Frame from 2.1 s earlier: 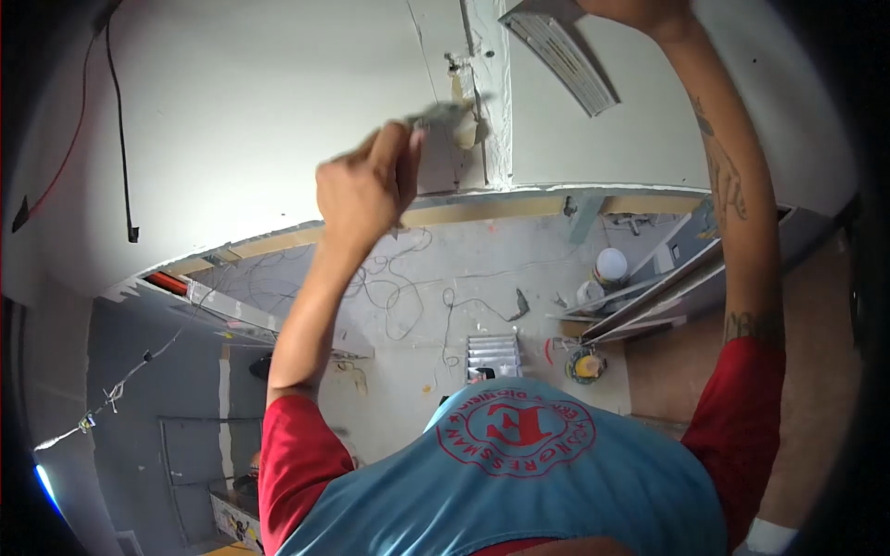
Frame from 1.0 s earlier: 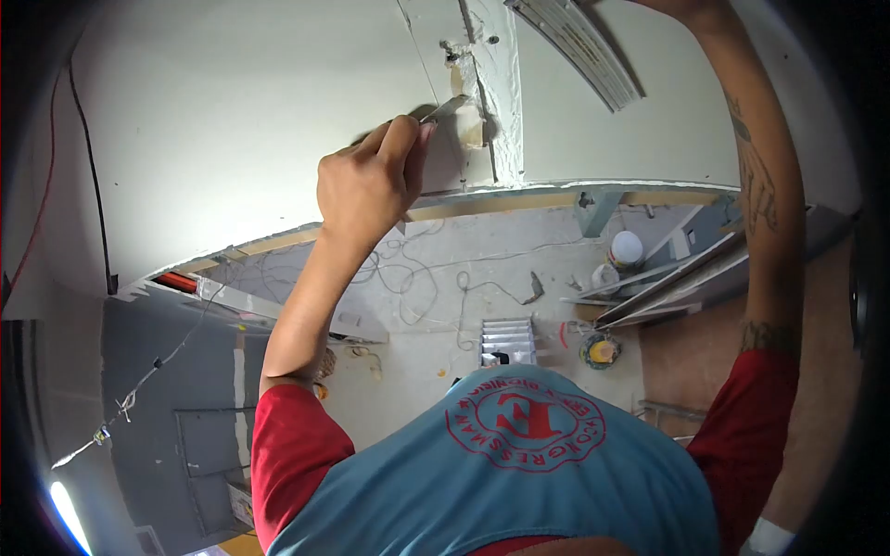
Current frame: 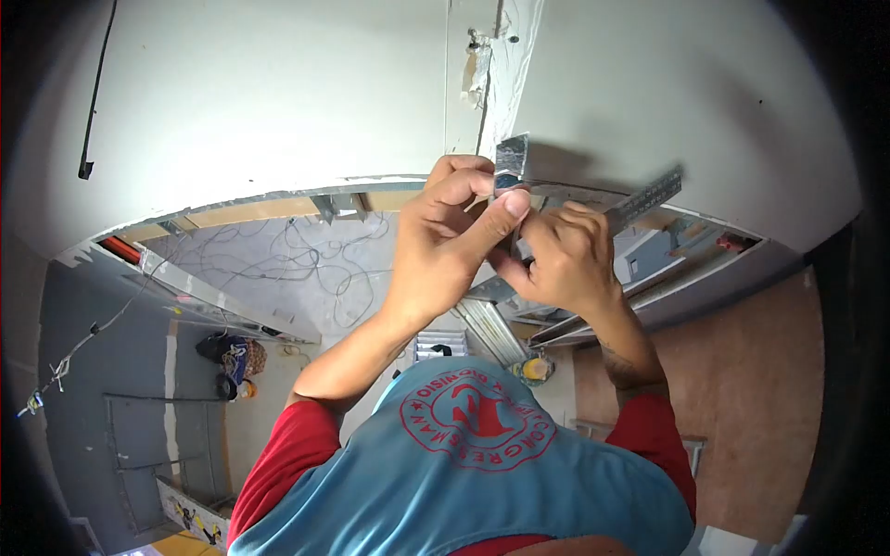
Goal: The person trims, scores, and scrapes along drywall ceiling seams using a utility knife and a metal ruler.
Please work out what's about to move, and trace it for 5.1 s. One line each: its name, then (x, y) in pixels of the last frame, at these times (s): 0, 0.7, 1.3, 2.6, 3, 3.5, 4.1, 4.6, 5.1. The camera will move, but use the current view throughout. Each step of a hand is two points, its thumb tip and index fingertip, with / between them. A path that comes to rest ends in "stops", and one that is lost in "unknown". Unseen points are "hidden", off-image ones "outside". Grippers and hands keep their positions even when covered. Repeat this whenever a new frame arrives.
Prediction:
snap-off utility knife: (509, 181) (645, 178) (552, 139) (532, 118) (535, 134) (530, 118) (544, 152) (535, 134) (544, 148)
metal L-shaped square ruler: (591, 229) (471, 227) (426, 113) (428, 102) (428, 109) (427, 110) (426, 110) (434, 113) (430, 118)
left hand: (515, 200)/(516, 194) (444, 218)/(419, 221) (415, 54)/(422, 5) (407, 60)/(404, 18) (406, 58)/(404, 17) (403, 56)/(403, 18) (409, 66)/(409, 26) (410, 54)/(410, 19) (403, 55)/(402, 21)
right hand: (493, 251)/(518, 226) (632, 167)/(620, 146) (538, 152)/(547, 116) (536, 130)/(520, 99) (533, 146)/(521, 117) (528, 126)/(517, 101) (538, 157)/(531, 135) (533, 142)/(525, 119) (540, 157)/(532, 133)

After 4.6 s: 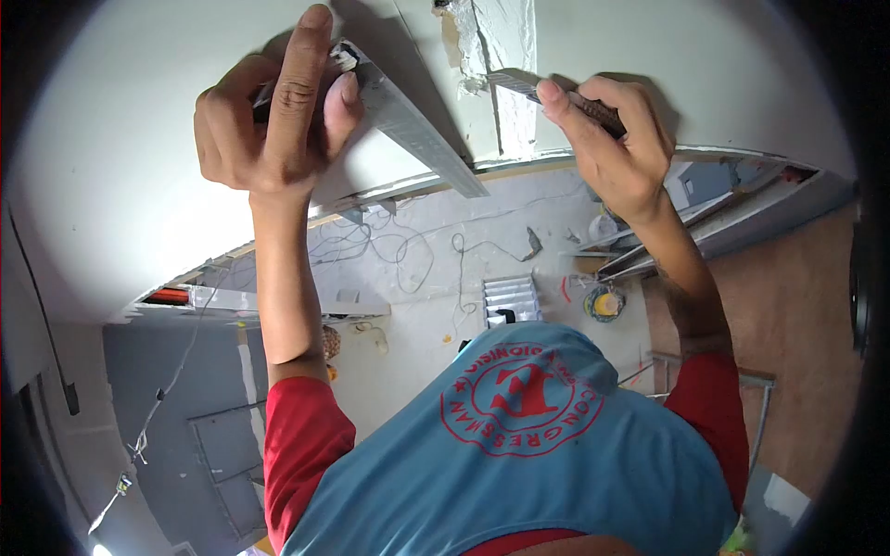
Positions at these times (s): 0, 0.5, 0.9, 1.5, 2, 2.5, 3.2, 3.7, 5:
snap-off utility knife: (559, 99) (575, 114) (552, 91) (657, 172) (500, 130) (539, 281) (502, 286) hidden (510, 268)
metal L-shaped square ruler: (407, 122) (407, 126) (404, 126) (421, 171) (391, 328) (376, 368) (470, 464) (385, 506) hidden
left hand: (343, 54)/(319, 11) (337, 56)/(314, 15) (335, 56)/(312, 16) (400, 111)/(338, 73) (329, 301)/(324, 326) (341, 382)/(348, 392) (459, 484)/(468, 485) (384, 524)/(389, 525) (412, 315)/(398, 302)
right hand: (559, 107)/(540, 85) (572, 122)/(555, 100) (556, 97)/(528, 78) (583, 151)/(622, 89) (492, 102)/(467, 91) (526, 296)/(530, 290) (504, 303)/(509, 287) (540, 309)/(548, 301) (516, 288)/(509, 256)

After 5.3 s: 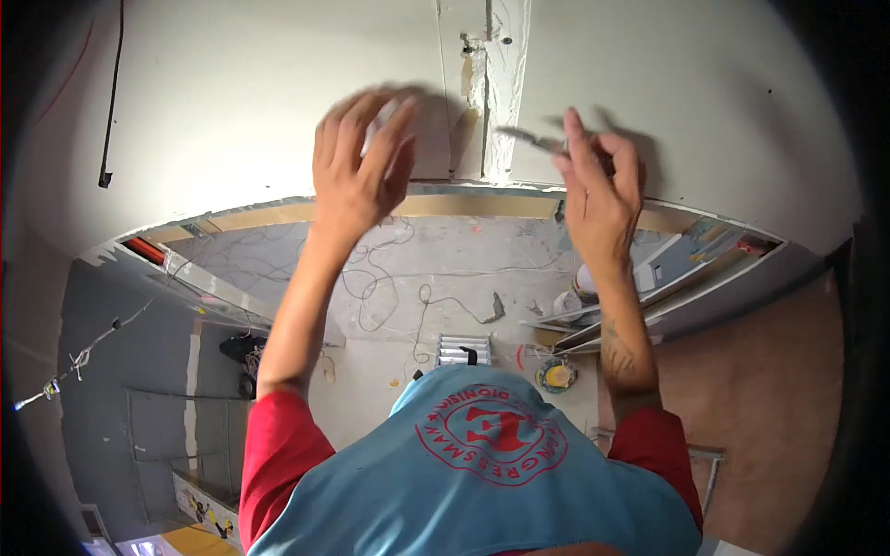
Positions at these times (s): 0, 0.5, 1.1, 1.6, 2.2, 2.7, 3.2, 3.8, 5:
snap-off utility knife: (556, 147) (540, 78) (534, 134) (447, 172) (439, 108) (446, 117) (449, 123) (442, 134) (434, 135)
left hand: (403, 133)/(417, 97) outside (438, 122)/(442, 85) (465, 192)/(434, 150) (408, 138)/(433, 102) (417, 146)/(449, 104) (413, 152)/(453, 113) (412, 173)/(439, 138) (408, 164)/(439, 125)
right hand: (554, 159)/(560, 114) (537, 94)/(528, 61) (516, 134)/(527, 127) (499, 158)/(492, 149) (531, 87)/(526, 49) (524, 101)/(495, 88) (568, 19)/outside (520, 57)/outside (506, 89)/(485, 10)

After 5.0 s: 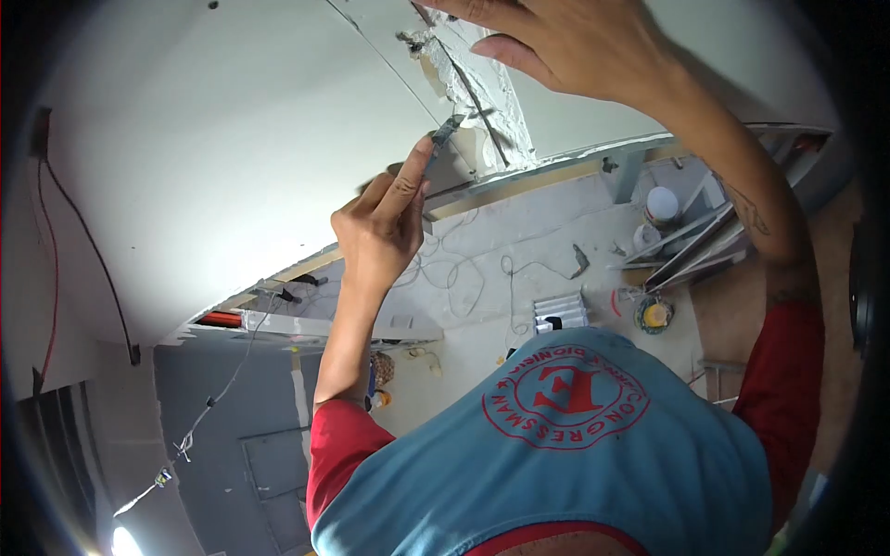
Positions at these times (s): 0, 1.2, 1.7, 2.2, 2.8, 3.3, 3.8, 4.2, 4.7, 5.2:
snap-off utility knife: (431, 146) (448, 193) (456, 337) (474, 346) (462, 228) (440, 154) (440, 203) (582, 194) (572, 158) (520, 155)
left hand: (420, 182)/(429, 137) (441, 222)/(448, 186) (457, 345)/(456, 322) (480, 356)/(479, 348) (456, 248)/(447, 239) (433, 167)/(413, 169) (444, 215)/(418, 218) (562, 237)/(557, 204) (489, 145)/(477, 142) (300, 138)/(257, 138)
right hand: (483, 66)/outside (463, 45)/(404, 33) (463, 35)/(413, 26) (520, 260)/(505, 235) (543, 294)/(531, 307) (535, 296)/(525, 304) (542, 304)/(533, 306) (579, 219)/(553, 165) (579, 177)/(570, 136) (533, 168)/(518, 135)

